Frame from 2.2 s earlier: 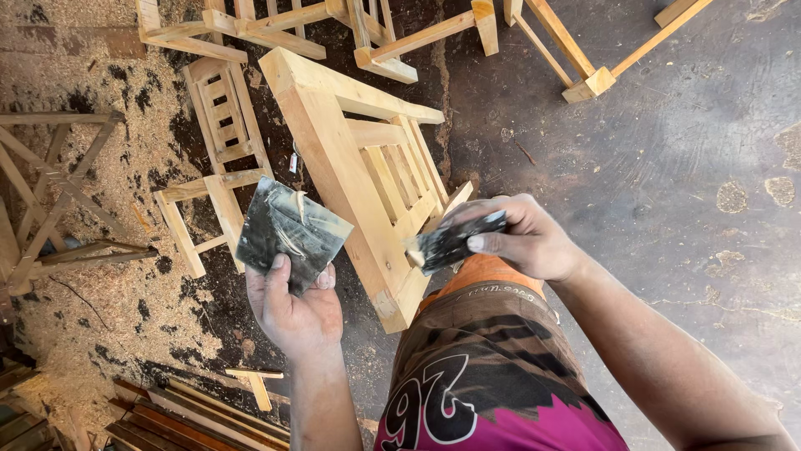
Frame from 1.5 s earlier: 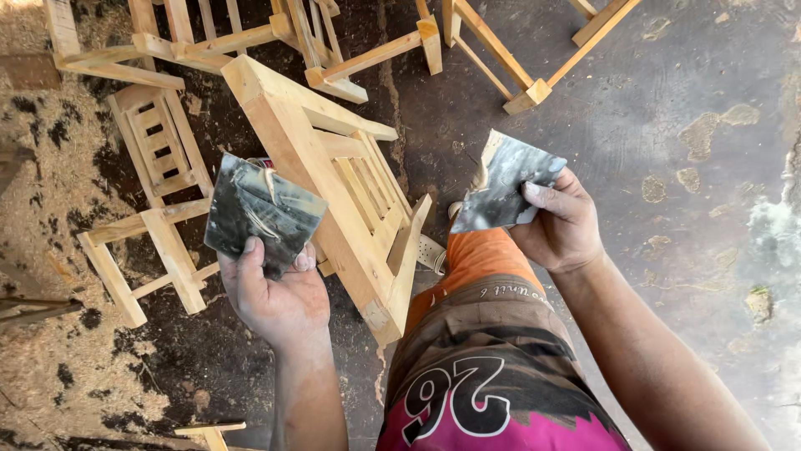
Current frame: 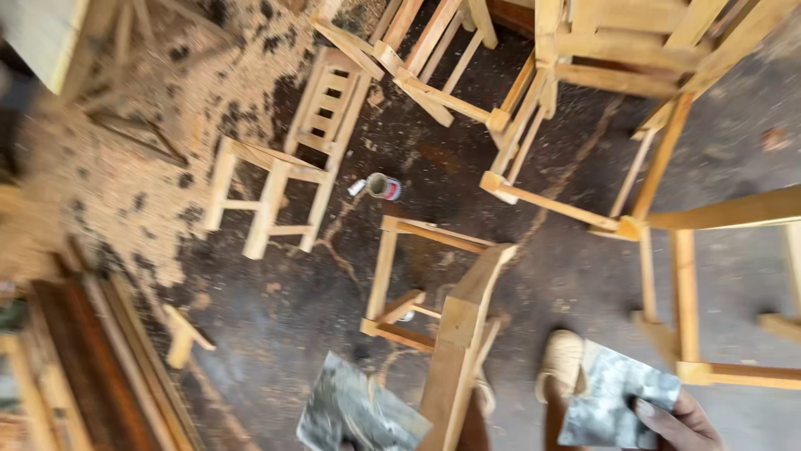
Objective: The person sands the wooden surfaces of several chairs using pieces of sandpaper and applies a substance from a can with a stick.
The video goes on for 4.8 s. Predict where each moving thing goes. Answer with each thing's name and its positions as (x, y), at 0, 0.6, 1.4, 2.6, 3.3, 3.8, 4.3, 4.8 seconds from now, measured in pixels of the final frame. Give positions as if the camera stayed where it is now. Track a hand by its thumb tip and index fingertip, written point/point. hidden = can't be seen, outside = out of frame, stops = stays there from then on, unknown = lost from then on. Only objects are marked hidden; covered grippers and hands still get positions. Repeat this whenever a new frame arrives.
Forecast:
square metal scraper with putty streaks: (359, 411) (409, 422) (433, 440) outside outside outside outside outside
thin metal putty spreader: (617, 397) outside outside outside outside outside outside outside
left hand: (311, 391)/(310, 347) (379, 443)/(389, 414) (408, 449)/(408, 432) outside outside outside outside outside/(268, 448)
right hand: (640, 403)/(630, 376) outside outside outside outside outside outside outside

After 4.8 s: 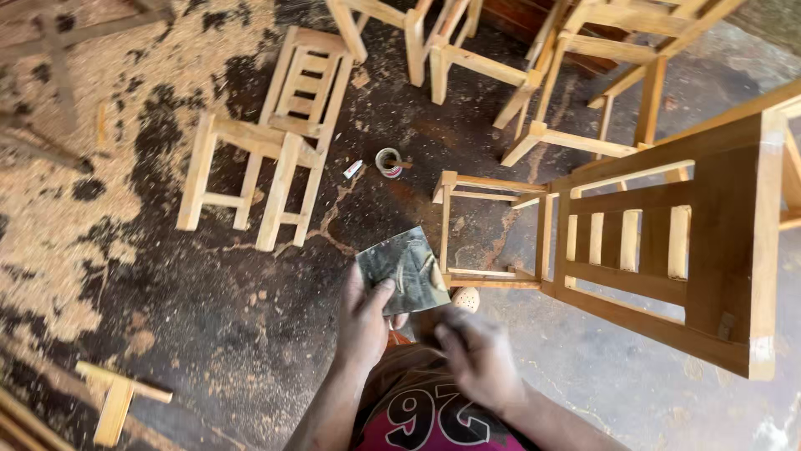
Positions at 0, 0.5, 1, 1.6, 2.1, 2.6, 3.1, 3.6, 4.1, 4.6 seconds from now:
square metal scraper with putty streaks: (403, 272) (431, 279) (402, 324) (380, 361) (329, 291) (356, 229) (448, 178) (460, 181) stops
thin metal putty spreader: (434, 324) (474, 346) (448, 327) (398, 350) (369, 299) (364, 233) (450, 180) (462, 182) stops
pale slat-back wooden chair frame: (275, 140) (275, 140) (275, 140) (275, 140) (275, 140) (275, 140) (275, 140) (275, 140) (275, 140) (189, 103)
left hand: (388, 281)/(383, 259) (428, 277)/(432, 264) (397, 329)/(415, 320) (365, 372)/(374, 366) (305, 307)/(306, 310) (330, 227)/(328, 227) (309, 231)/(308, 235) (320, 199)/(319, 204) (239, 171)/(233, 181) (217, 159)/(219, 171)
right hand: (446, 327)/(440, 313) (479, 354)/(477, 342) (468, 339)/(460, 332) (394, 372)/(387, 363) (356, 308)/(355, 301) (346, 229)/(347, 225) (440, 170)/(445, 171) (461, 158)/(465, 165) (365, 144)/(370, 143) (295, 132)/(302, 130)

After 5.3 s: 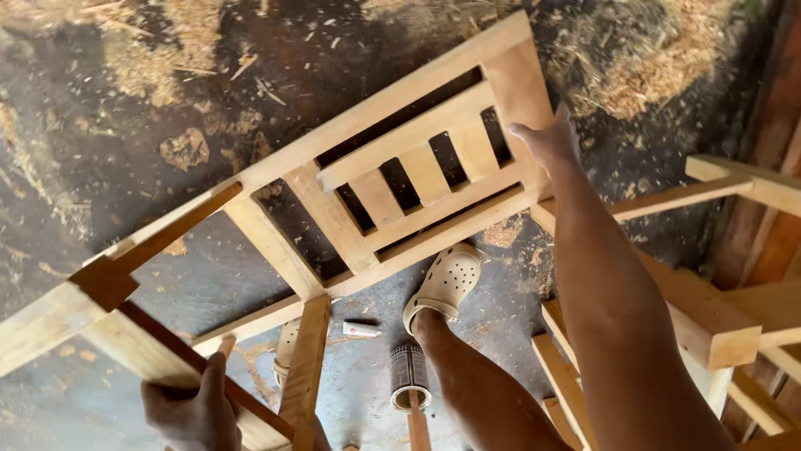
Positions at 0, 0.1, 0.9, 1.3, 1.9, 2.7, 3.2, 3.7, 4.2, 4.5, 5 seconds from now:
pale slat-back wooden chair frame: (282, 248) (277, 252) (269, 252) (489, 105) (620, 42) outside stops
golden slat-back wooden chair frame: (713, 288) (713, 288) (713, 288) (713, 288) (713, 288) (713, 288) (790, 284) (749, 278) (631, 266) (530, 241) (496, 244)
left hand: (222, 350)/(194, 367) (216, 351)/(183, 363) (95, 410)/(80, 411) (301, 193)/(288, 193) (416, 83)/(413, 85) (571, 374)/(522, 330) outside outside outside (767, 44)/(710, 43) (657, 65)/(615, 68)
right hand: (510, 125)/(558, 100) (512, 140)/(545, 130) outside outside outside (603, 409)/(561, 388) (602, 334)/(578, 320) (589, 369)/(573, 362) (536, 389)/(523, 385) (502, 358)/(481, 359) (488, 352)/(470, 357)

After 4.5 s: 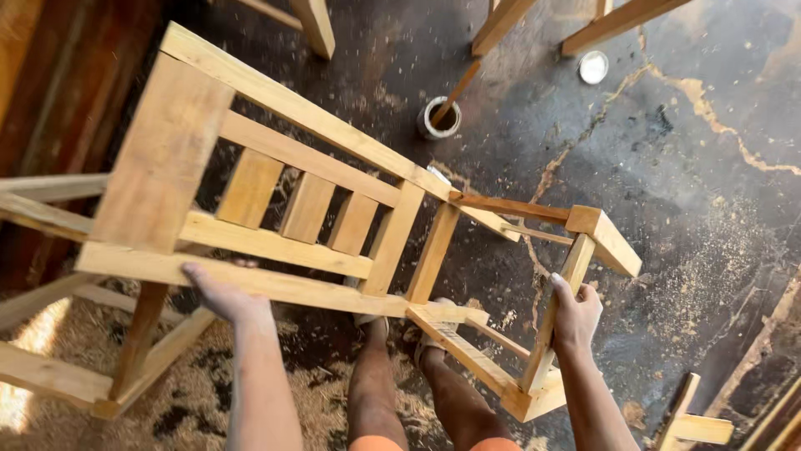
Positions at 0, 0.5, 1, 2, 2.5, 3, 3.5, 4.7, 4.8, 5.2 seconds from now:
square metal scraper with putty streaks: outside outside outside outside outside (551, 89) (476, 206) (563, 333) (557, 331) (544, 311)
thin metal putty spreader: outside outside outside outside outside hidden hidden (641, 325) (637, 329) (619, 323)
golden slat-back wooden chair frame: (428, 251) (450, 213) (454, 240) (458, 221) (484, 311) stops
left hand: (182, 271)/(207, 260) (236, 227)/(256, 217) (272, 218)/(280, 224) (391, 258)/(379, 248) (493, 344)/(478, 321) unknown
right hand: (556, 281)/(558, 291) (563, 257)/(570, 268) (530, 240)/(544, 252) (523, 252)/(540, 259) (646, 277)/(648, 278) unknown

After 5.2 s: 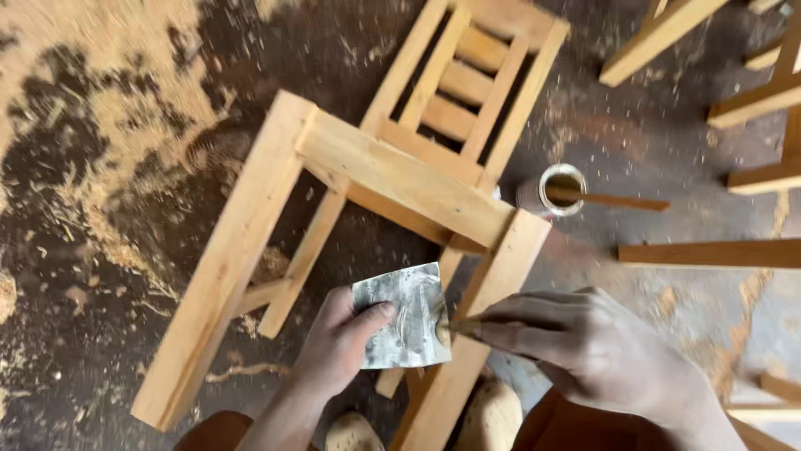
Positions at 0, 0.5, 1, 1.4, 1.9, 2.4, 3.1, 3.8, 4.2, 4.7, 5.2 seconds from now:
square metal scraper with putty streaks: (402, 316) (284, 253) (231, 243) (236, 239) (243, 232) (235, 230) (237, 227) (230, 209) (423, 234) (445, 255) (306, 162)
thin metal putty spreader: (482, 331) (454, 255) (438, 213) (464, 223) (475, 229) (473, 226) (486, 213) (465, 202) (491, 233) (500, 249) (508, 209)
left hand: (389, 308)/(396, 309) (261, 269)/(259, 255) (206, 256)/(199, 242) (212, 255)/(205, 242) (218, 246)/(210, 235) (209, 244)/(204, 230) (216, 243)/(210, 226) (213, 227)/(208, 215) (385, 243)/(389, 232) (413, 259)/(422, 260) (284, 175)/(287, 169)
right hand: (528, 348)/(478, 326) (494, 247)/(443, 262) (460, 218)/(426, 215) (490, 213)/(442, 230) (494, 224)/(450, 239) (505, 219)/(453, 232) (521, 213)/(483, 219) (503, 196)/(457, 205) (485, 244)/(473, 221) (530, 275)/(505, 247) (516, 212)/(516, 227)

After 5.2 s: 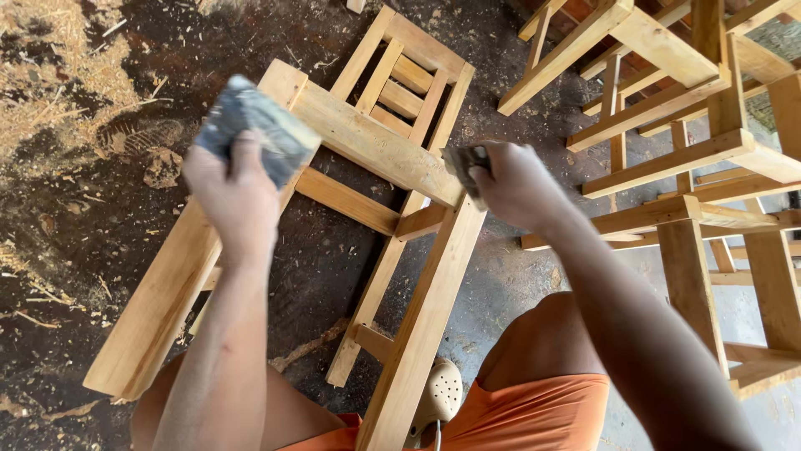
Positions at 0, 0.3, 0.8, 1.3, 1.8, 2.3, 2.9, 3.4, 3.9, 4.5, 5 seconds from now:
square metal scraper with putty streaks: (257, 133) (215, 133) (208, 127) (220, 115) (214, 122) (216, 120) (213, 124) (210, 120) (218, 125) (216, 128) (375, 175)
thin metal putty spreader: (468, 173) (456, 169) (422, 151) (455, 142) (464, 167) (439, 156) (396, 107) (390, 151) (372, 110) (397, 166) (437, 176)
left hand: (250, 133)/(255, 126) (208, 133)/(212, 126) (201, 132)/(205, 121) (215, 125)/(219, 118) (204, 123)/(211, 109) (208, 127)/(216, 118) (205, 130)/(210, 116) (205, 127)/(211, 119) (210, 133)/(219, 125) (206, 132)/(217, 126) (361, 169)/(362, 166)
right hand: (481, 171)/(479, 186) (466, 157)/(463, 159) (431, 140)/(423, 142) (463, 136)/(465, 138) (478, 150)/(474, 151) (444, 140)/(438, 149) (409, 106)/(397, 97) (391, 150)/(365, 142) (384, 111)/(369, 105) (396, 170)/(382, 165) (435, 191)/(440, 155)

